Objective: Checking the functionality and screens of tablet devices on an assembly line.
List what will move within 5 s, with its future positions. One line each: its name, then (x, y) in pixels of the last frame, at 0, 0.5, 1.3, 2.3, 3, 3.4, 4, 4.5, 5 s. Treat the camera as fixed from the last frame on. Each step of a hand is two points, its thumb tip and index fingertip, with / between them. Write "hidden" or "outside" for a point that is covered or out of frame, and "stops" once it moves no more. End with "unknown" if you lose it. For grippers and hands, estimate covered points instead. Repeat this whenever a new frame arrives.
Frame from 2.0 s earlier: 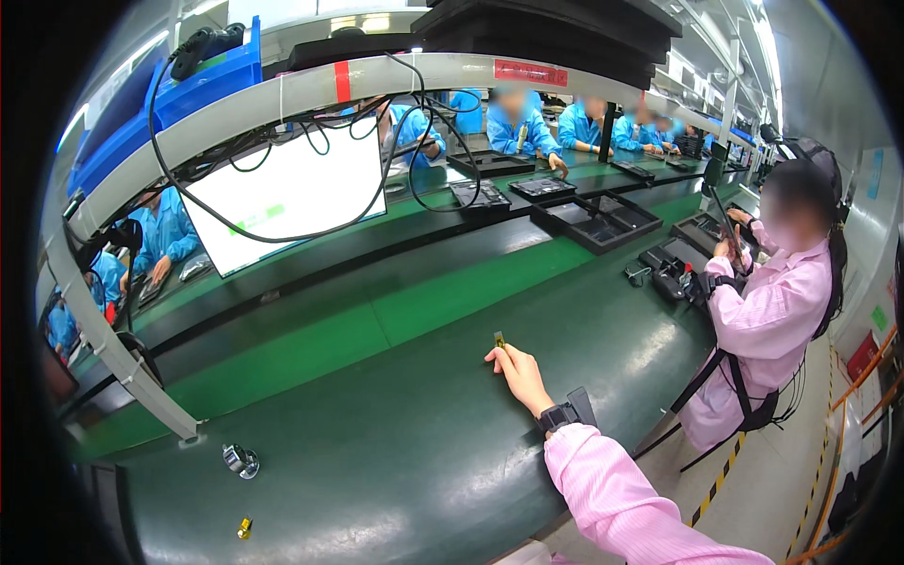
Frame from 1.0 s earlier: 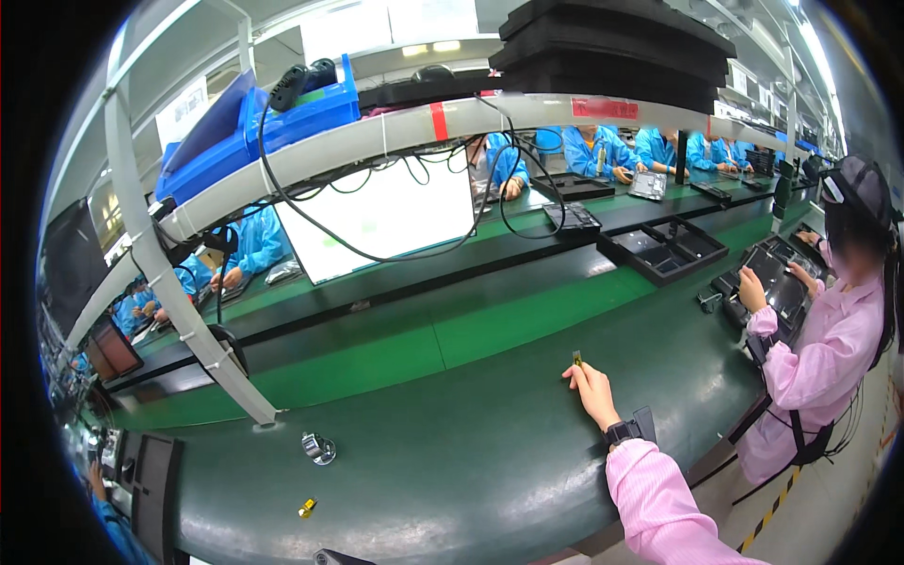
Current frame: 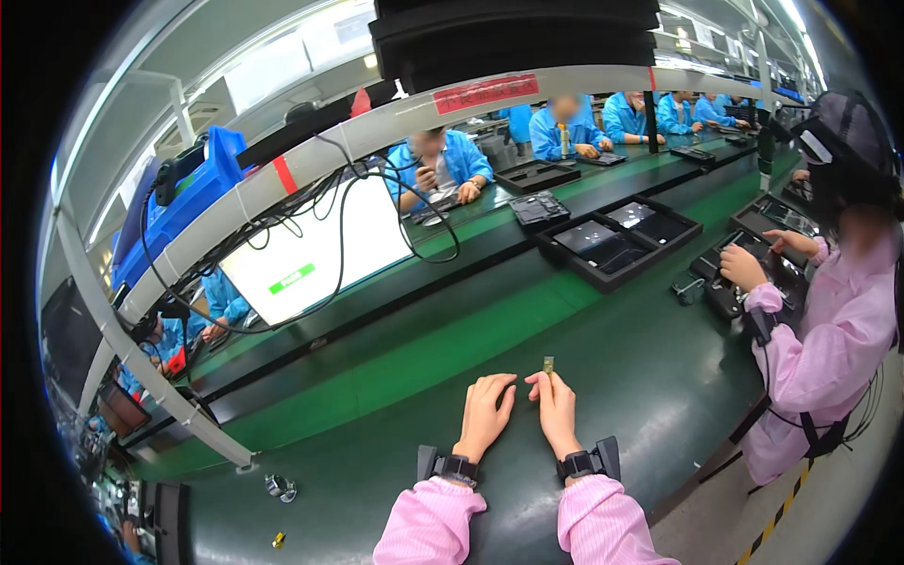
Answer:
black foam tray with two tablets: (619, 240) (619, 240) (619, 240) (619, 240) (556, 265) (514, 345) (447, 523) stops
black tablet: (596, 247) (596, 247) (596, 247) (596, 247) (523, 274) (472, 364) (380, 546) stops
black tablet: (646, 223) (646, 223) (646, 223) (646, 223) (584, 246) (549, 308) (512, 496) stops
small yellow test dongle: (548, 366) (578, 365) (585, 361) (584, 361) (592, 361) (618, 353) (633, 465) (580, 450) (601, 452)
left hand: (513, 391)/(513, 378) (558, 331)/(552, 319) (564, 322)/(560, 308) (565, 320)/(556, 305) (542, 324)/(533, 317) (487, 456)/(475, 446) outside outside/(455, 536) (506, 541)/(466, 517)
right hand: (543, 374)/(530, 382) (571, 369)/(554, 376) (581, 366)/(561, 375) (580, 366)/(561, 375) (587, 366)/(570, 374) (612, 358)/(593, 361) (629, 476)/(616, 485) (581, 462)/(573, 464) (599, 464)/(586, 470)

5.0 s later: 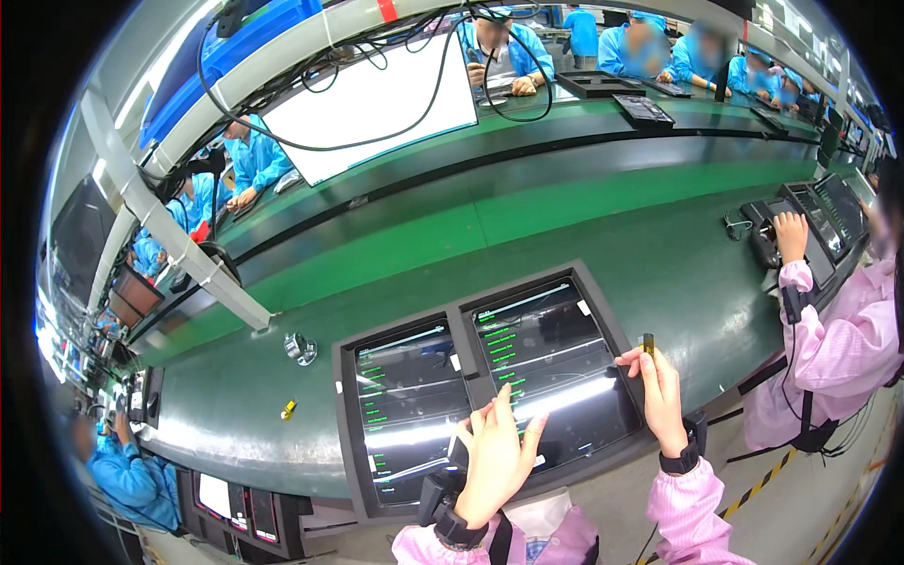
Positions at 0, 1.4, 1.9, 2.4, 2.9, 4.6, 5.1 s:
black tablet: (412, 410) (412, 410) (412, 410) (412, 410) (415, 419) (402, 463) (409, 452)
black tablet: (554, 370) (569, 405) (565, 416) stops
small yellow test dongle: (648, 345) (700, 421) (572, 536) (577, 440) (591, 423) (479, 541) (486, 544)
left hand: (541, 422)/(504, 390) (516, 438)/(533, 421) (440, 465)/(454, 438) (466, 426)/(479, 404) (486, 430)/(480, 414) (443, 511)/(460, 502) (481, 559)/(482, 526)
right hand: (646, 355)/(629, 360) (709, 425)/(685, 431) (585, 547)/(564, 544) (588, 456)/(586, 454) (598, 438)/(591, 434) (486, 543)/(465, 554) (501, 534)/(489, 536)

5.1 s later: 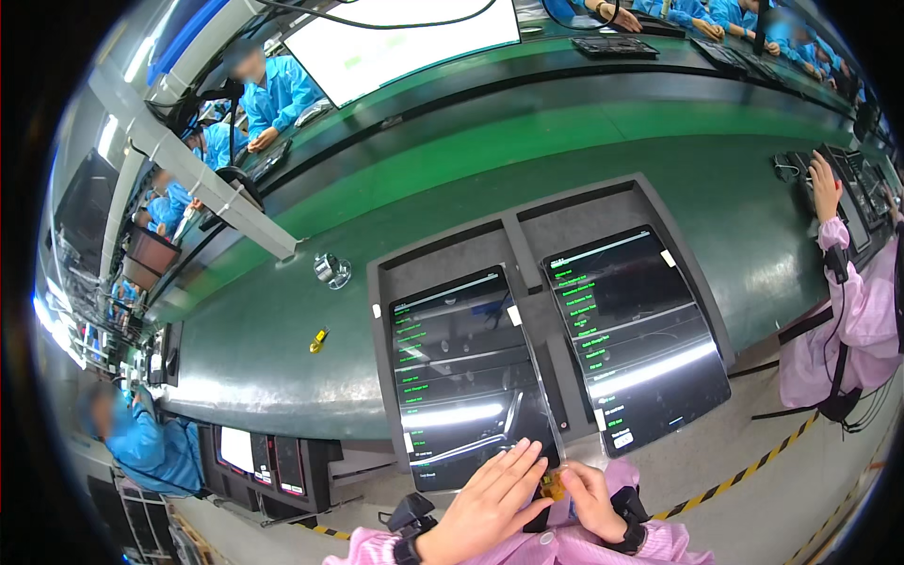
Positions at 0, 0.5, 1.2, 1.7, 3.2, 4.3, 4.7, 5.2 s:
small yellow test dongle: (552, 486) hidden hidden (532, 473) stops
small yellow test dongle: hidden (571, 453) (578, 466) (654, 448) (698, 417) (691, 400) (696, 402) (703, 405)
left hand: (544, 504)/(549, 464) (540, 486)/(547, 461) (539, 486)/(544, 459) (529, 478)/(520, 438) (629, 537)/(649, 510) (699, 415)/(702, 394) (695, 414)/(705, 392) (700, 423)/(697, 398)
right hand: (559, 474)/(545, 477) (564, 468)/(559, 468) (562, 471)/(557, 466) (653, 454)/(659, 427) (708, 426)/(696, 444) (699, 394)/(688, 386) (695, 391)/(685, 386) (732, 396)/(718, 393)

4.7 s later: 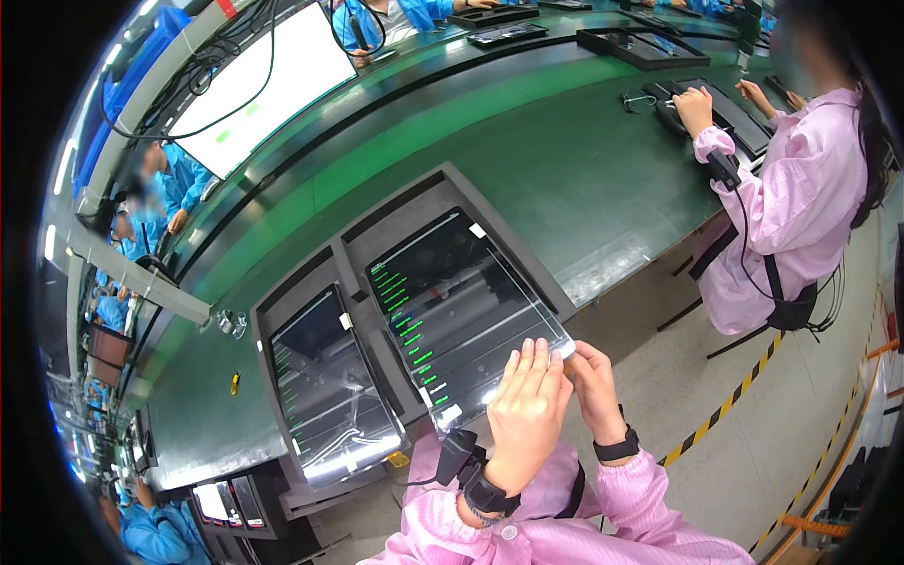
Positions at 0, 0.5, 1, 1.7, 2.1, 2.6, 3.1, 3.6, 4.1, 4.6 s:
small yellow test dongle: (575, 364) (583, 365) (538, 403) stops
left hand: (558, 376)/(556, 351) (554, 385)/(536, 360) (356, 510)/(340, 480) (291, 474)/(306, 451) (268, 445)/(283, 414) (248, 384)/(247, 362) (267, 322)/(275, 307) (258, 358)/(278, 351) (283, 433)/(317, 432) (338, 474)/(363, 444)
right hand: (567, 353)/(555, 350) (608, 348)/(590, 348) (480, 400)/(458, 384) (572, 296)/(562, 276) (567, 298)/(552, 286) (536, 275)/(526, 270) (475, 228)/(461, 219) (494, 250)/(478, 251) (545, 325)/(529, 333) (556, 273)/(559, 224)

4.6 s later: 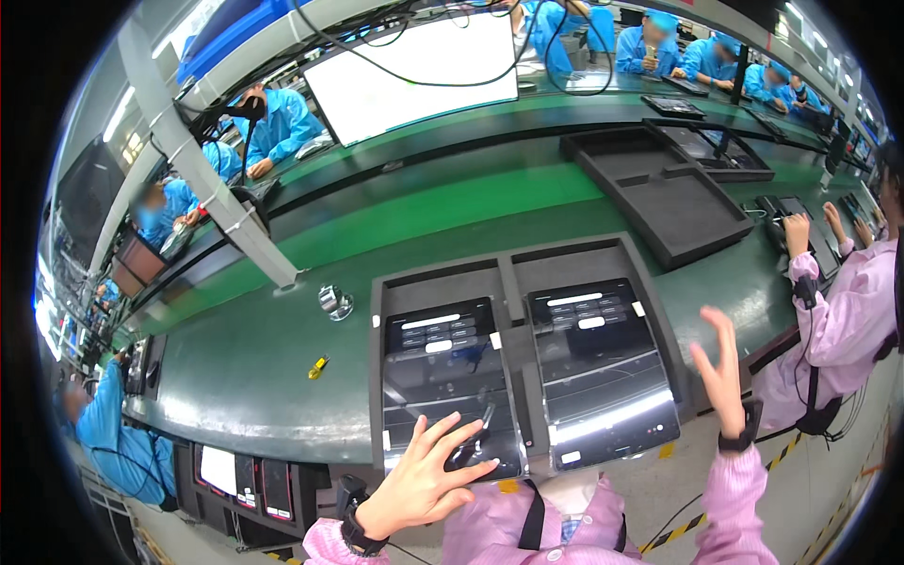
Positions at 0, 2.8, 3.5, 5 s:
empty black foam tray: (657, 191) (809, 182) (730, 302) (736, 299)
left hand: (481, 500)/(498, 470) (373, 364)/(391, 362) (468, 490)/(490, 457) (438, 481)/(459, 468)
right hand: (694, 349)/(706, 311) (833, 461)/(857, 386) (750, 465)/(776, 430) (669, 418)/(664, 382)

